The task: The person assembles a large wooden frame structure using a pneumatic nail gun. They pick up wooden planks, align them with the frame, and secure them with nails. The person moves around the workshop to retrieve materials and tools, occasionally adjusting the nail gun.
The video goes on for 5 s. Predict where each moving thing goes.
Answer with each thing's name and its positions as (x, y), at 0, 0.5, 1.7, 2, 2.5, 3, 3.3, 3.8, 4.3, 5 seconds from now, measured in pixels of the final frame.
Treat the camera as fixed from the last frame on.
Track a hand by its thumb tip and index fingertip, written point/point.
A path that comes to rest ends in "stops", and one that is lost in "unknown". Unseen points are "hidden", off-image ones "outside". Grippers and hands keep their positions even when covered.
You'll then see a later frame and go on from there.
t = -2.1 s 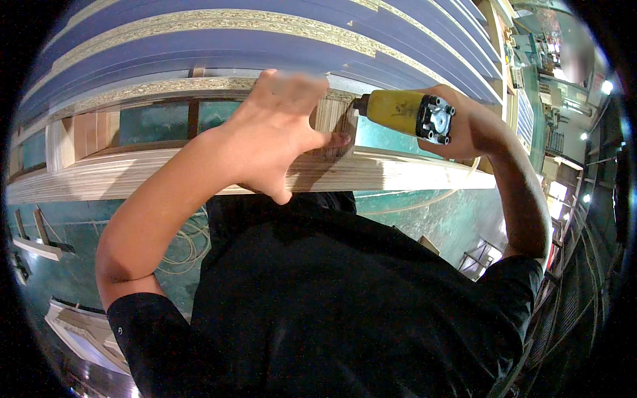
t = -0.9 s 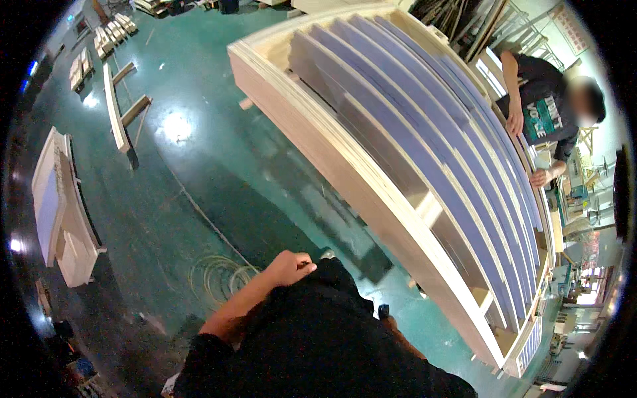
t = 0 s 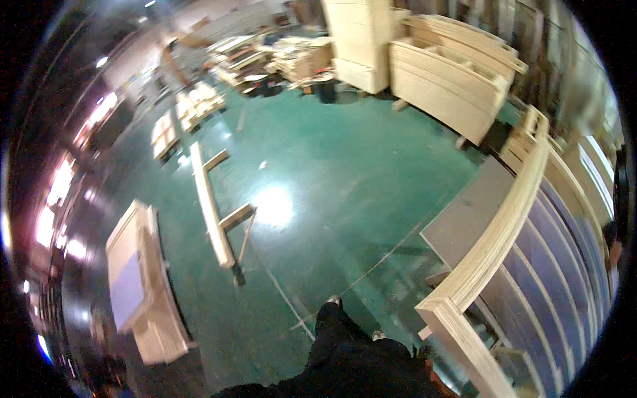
yellow and black pneumatic nail gun: (422, 355) (378, 361) (307, 354) (433, 345) (503, 289) (504, 283) (504, 283) (505, 284) (522, 259) (521, 257)
left hand: (307, 352)/(302, 356) (315, 208)/(315, 209) (478, 252)/(503, 281) (480, 249)/(504, 279) (482, 253)/(503, 278) (484, 252)/(506, 275) (484, 251)/(504, 273) (484, 251)/(510, 274) (492, 240)/(516, 260) (492, 244)/(516, 264)
right hand: (422, 339)/(423, 340) (371, 357)/(369, 361) (301, 339)/(302, 353) (420, 338)/(440, 345) (490, 283)/(501, 286) (495, 279)/(503, 282) (491, 279)/(499, 278) (493, 277)/(499, 280) (508, 253)/(513, 257) (509, 251)/(514, 255)

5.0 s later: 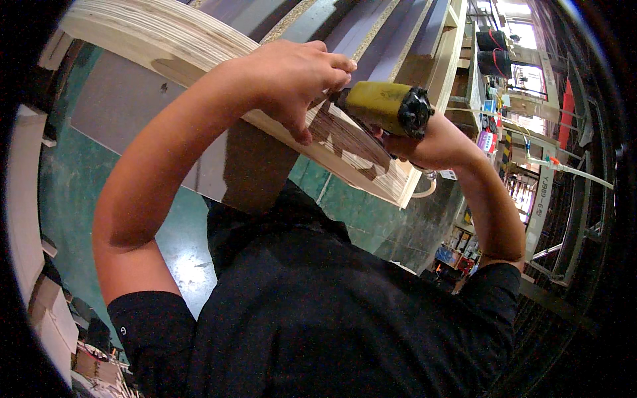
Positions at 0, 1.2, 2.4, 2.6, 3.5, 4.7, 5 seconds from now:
yellow and black pneumatic nail gun: (386, 108) (331, 49) (333, 47) (329, 46) (335, 80) (265, 8) (266, 5)
left hand: (300, 125)/(344, 78) (246, 96)/(289, 40) (252, 98)/(294, 37) (251, 95)/(291, 37) (240, 92)/(290, 31) (187, 63)/outside (187, 63)/outside
right hand: (381, 140)/(370, 115) (333, 90)/(314, 68) (336, 91)/(323, 75) (330, 88)/(320, 74) (342, 125)/(331, 104) (263, 47)/(259, 19) (258, 46)/(253, 16)

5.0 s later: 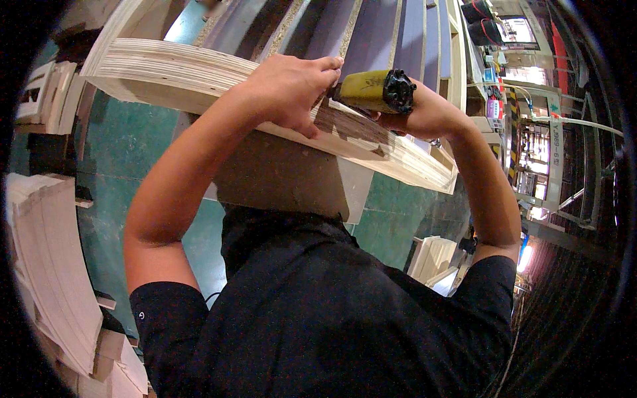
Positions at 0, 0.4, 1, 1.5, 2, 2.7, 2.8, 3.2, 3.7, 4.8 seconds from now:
yellow and black pneumatic nail gun: (374, 92) (375, 92) (365, 74) (317, 50) (316, 49) (317, 53) (321, 48) (281, 20) (236, 16) (244, 24)
left hand: (307, 129)/(336, 72) (306, 129)/(334, 69) (250, 101)/(281, 36) (249, 108)/(275, 44) (254, 108)/(279, 43) (250, 110)/(278, 43) (249, 108)/(277, 41) (189, 97)/(211, 23) (200, 90)/(216, 30) (197, 94)/(217, 22)
right hand: (381, 127)/(363, 97) (383, 126)/(365, 98) (378, 109)/(364, 91) (326, 85)/(316, 73) (325, 86)/(310, 69) (332, 93)/(310, 69) (337, 86)/(321, 66) (300, 57)/(291, 47) (249, 53)/(233, 43) (259, 61)/(251, 50)

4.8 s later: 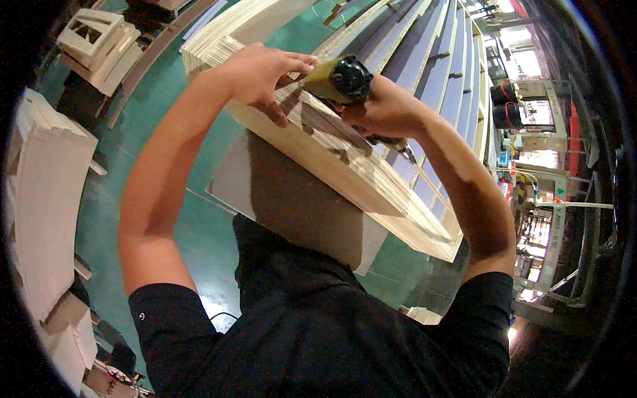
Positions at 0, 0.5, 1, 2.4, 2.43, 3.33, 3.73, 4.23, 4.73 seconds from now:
yellow and black pneumatic nail gun: (339, 82) (405, 285) (353, 302) (389, 295) (388, 297) (413, 259) (431, 232) (424, 205) (456, 169)
left hand: (278, 122)/(311, 67) (274, 73)/(288, 62) (249, 55)/(243, 47) (361, 251)/(354, 246) (361, 252)/(354, 248) (398, 216)/(391, 214) (404, 202)/(398, 201) (410, 169)/(405, 167) (424, 133)/(419, 131)
right hand: (344, 117)/(337, 104) (407, 296)/(403, 282) (346, 302)/(346, 304) (383, 300)/(383, 303) (382, 301)/(381, 305) (409, 265)/(408, 265) (429, 238)/(428, 235) (424, 215)/(423, 216) (457, 173)/(455, 175)

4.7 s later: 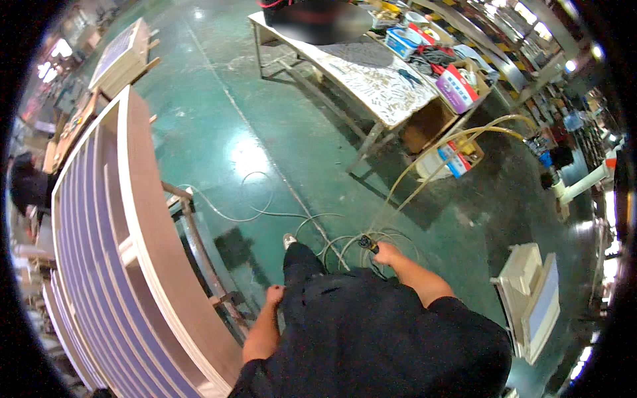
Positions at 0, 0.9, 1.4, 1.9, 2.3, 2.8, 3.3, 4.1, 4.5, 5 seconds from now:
yellow and black pneumatic nail gun: (369, 245) (342, 180) (337, 136) (337, 160) (311, 135) (300, 117) (315, 140) (308, 126) (315, 119) (302, 86)
left hand: (285, 287)/(282, 288) (249, 227)/(248, 234) (271, 162)/(269, 168) (245, 150)/(243, 155) (215, 155)/(214, 159) (231, 156)/(229, 160) (231, 145)/(229, 150) (231, 145)/(229, 151) (231, 147)/(229, 153) (236, 135)/(236, 141)
right hand: (373, 258)/(377, 249) (337, 192)/(348, 190) (337, 145)/(343, 142) (334, 171)/(340, 171) (306, 146)/(314, 145) (297, 127)/(307, 125) (316, 151)/(322, 152) (305, 131)/(316, 134) (309, 125)/(319, 129) (297, 88)/(297, 90)

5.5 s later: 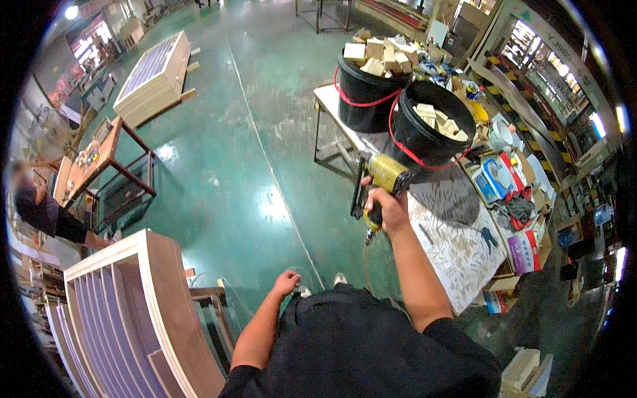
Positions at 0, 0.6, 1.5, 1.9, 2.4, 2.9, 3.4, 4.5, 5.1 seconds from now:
yellow and black pneumatic nail gun: (379, 185) (371, 207) (345, 222) (356, 222) (368, 212) (377, 206) (397, 203) (417, 201) (417, 216)
left hand: (299, 277)/(298, 280) (302, 255)/(308, 259) (318, 228)/(339, 235) (345, 245)/(341, 232) (354, 277)/(357, 257) (358, 226)/(351, 198) (384, 255)/(380, 212) (375, 257)/(370, 223) (360, 241)/(355, 222)
right hand: (371, 193)/(369, 175) (374, 206)/(360, 194) (349, 208)/(344, 213) (366, 199)/(352, 214) (385, 190)/(368, 203) (400, 185)/(374, 195) (416, 181)/(391, 193) (448, 191)/(414, 185) (420, 229)/(408, 196)

